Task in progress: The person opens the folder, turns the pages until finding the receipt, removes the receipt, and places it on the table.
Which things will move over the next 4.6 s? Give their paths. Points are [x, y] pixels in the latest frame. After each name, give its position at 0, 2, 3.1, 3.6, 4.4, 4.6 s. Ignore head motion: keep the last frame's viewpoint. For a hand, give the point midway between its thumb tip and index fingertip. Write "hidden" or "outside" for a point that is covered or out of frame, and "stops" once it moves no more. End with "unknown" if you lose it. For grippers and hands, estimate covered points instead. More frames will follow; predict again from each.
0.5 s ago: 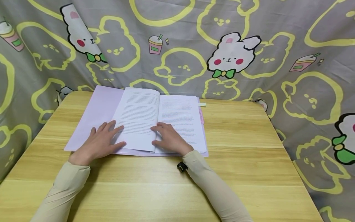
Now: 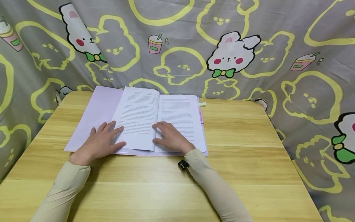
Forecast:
right hand: [152, 134] [194, 107] [201, 111] [200, 112] stops

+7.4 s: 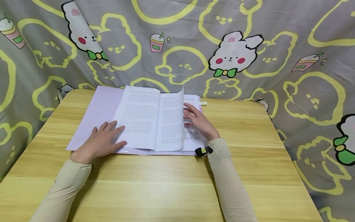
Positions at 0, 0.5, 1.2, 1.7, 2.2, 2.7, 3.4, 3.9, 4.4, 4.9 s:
white page with small print: [174, 120] [173, 119] [170, 118] [164, 118] [161, 118] [158, 118] [152, 120] [145, 120] [140, 119] [139, 119]
right hand: [183, 107] [178, 110] [174, 114] [170, 117] [168, 118] [166, 120] [162, 122] [158, 125] [155, 128] [154, 131]

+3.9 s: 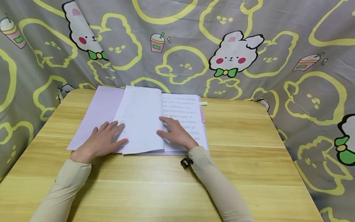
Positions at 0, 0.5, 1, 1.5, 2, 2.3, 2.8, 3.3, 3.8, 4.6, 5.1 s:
white page with small print: [145, 120] [140, 119] stops
right hand: [158, 125] [155, 128] [155, 131] [156, 133] [156, 132] [160, 126] [179, 111] [203, 103] [207, 105] [205, 107] [203, 106]

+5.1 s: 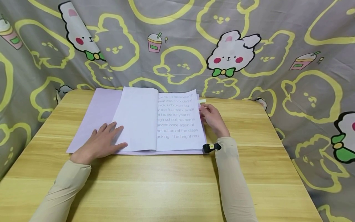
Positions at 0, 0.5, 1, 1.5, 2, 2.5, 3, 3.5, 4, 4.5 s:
white page with large print: [179, 120] [179, 118] [177, 120] [175, 119] [175, 118] [171, 117] [166, 117] [162, 117] [159, 117] [155, 118]
right hand: [201, 106] [198, 106] [191, 105] [186, 104] [179, 108] [172, 112] [170, 115] [168, 116] [166, 118] [164, 120]

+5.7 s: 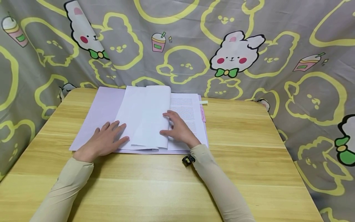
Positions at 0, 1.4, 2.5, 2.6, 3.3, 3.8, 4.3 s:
white page with large print: [153, 118] [141, 118] stops
right hand: [161, 123] [154, 130] [151, 136] [151, 137] [159, 125] [181, 113] [193, 111]

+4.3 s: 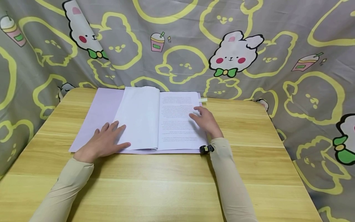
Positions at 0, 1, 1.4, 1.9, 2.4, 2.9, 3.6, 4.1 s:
white page with dense paragraphs: [180, 120] [179, 121] [179, 120] [179, 120] [178, 119] [175, 116] [168, 115] [162, 116]
right hand: [192, 111] [195, 109] [198, 109] [193, 110] [187, 112] [179, 113] [172, 114] [169, 116]

